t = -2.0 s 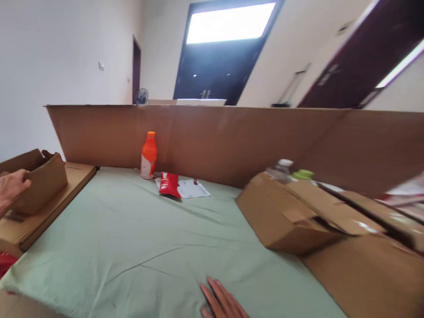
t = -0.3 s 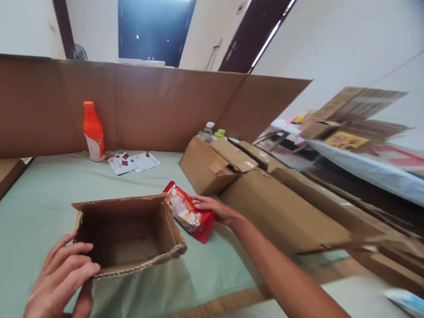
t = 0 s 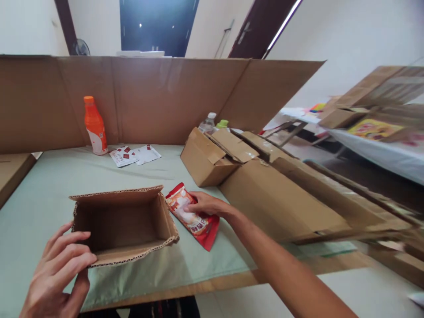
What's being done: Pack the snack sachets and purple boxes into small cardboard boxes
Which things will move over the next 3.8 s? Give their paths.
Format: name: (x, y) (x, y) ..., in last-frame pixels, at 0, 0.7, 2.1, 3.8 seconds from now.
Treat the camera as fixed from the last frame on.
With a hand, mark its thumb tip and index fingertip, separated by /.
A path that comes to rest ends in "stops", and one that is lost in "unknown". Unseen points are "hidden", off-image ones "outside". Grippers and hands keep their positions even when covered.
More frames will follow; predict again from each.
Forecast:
small open cardboard box: (123, 225) (122, 228) (136, 235) (117, 225)
red snack pouch: (193, 216) (155, 177) (123, 225) (112, 221)
left hand: (81, 267)/(95, 267) (81, 249)/(93, 248) (110, 265)/(113, 270) (93, 257)/(99, 256)
right hand: (184, 209)/(181, 203) (153, 187)/(157, 179) (124, 167)/(125, 164) (122, 219)/(123, 216)

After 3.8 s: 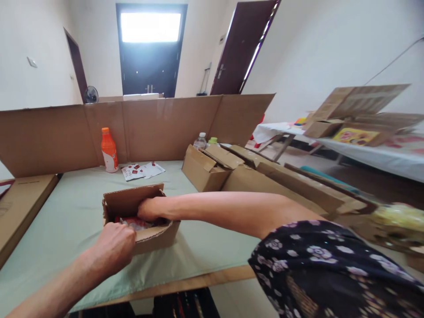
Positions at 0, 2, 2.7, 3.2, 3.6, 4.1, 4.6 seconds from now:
small open cardboard box: (140, 219) (145, 231) stops
red snack pouch: (132, 223) (152, 231) stops
white snack sachet with red squares: (132, 172) (143, 160) (137, 210) (135, 225) (127, 222) (147, 218) (147, 221)
left hand: (124, 242)/(127, 245) (126, 265)/(143, 238) (129, 272)/(141, 243) stops
right hand: (141, 221)/(141, 219) (155, 160)/(150, 164) (149, 201)/(147, 205) (165, 220)/(163, 219) (143, 215)/(142, 220) (132, 225)/(124, 211) (169, 217)/(167, 222)

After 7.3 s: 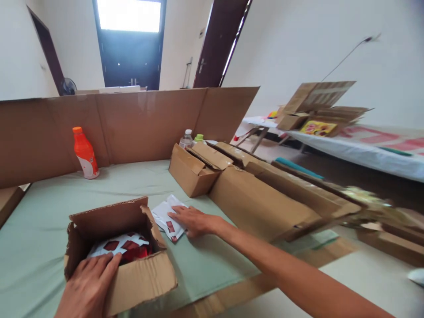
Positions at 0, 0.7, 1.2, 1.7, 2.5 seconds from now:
small open cardboard box: (119, 252) (119, 253) (121, 254) (124, 251) (109, 253)
white Super Meal sachet: (170, 217) (168, 217) (173, 194) (102, 244) (105, 244)
left hand: (102, 303)/(119, 255) (102, 313)/(121, 260) (106, 315)/(122, 265) (105, 313)/(120, 266) (75, 280)/(84, 249)
right hand: (188, 231)/(169, 215) (178, 216)/(167, 205) (180, 198)/(173, 198) (125, 242)/(117, 235) (145, 224)/(138, 212)

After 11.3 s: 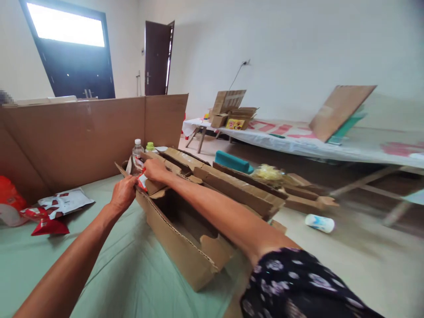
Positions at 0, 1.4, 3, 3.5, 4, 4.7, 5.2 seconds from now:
bunch of red pouch and Super Meal sachets: hidden hidden (75, 239) (34, 246) stops
left hand: (142, 187)/(138, 182) (177, 191)/(195, 181) outside unknown

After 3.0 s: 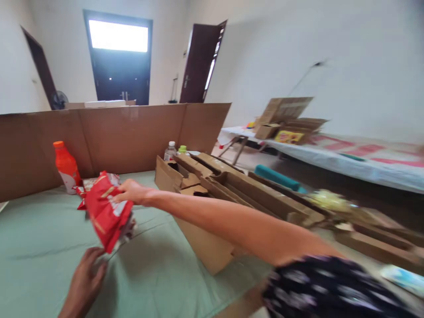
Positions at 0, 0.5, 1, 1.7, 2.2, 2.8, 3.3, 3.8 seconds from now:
bunch of red pouch and Super Meal sachets: (109, 212) (82, 209) (82, 209) (82, 209) (82, 209) (82, 209) (82, 209) hidden
bunch of red-and-yellow pouch and white sachets: hidden hidden hidden (189, 161) (194, 158) (120, 182) (103, 195) (103, 195)
right hand: (112, 202)/(118, 203) (153, 165)/(150, 168) (196, 159)/(195, 164) (187, 169)/(189, 167) (196, 151)/(199, 148) (131, 169)/(129, 171) (154, 160)/(153, 163) unknown

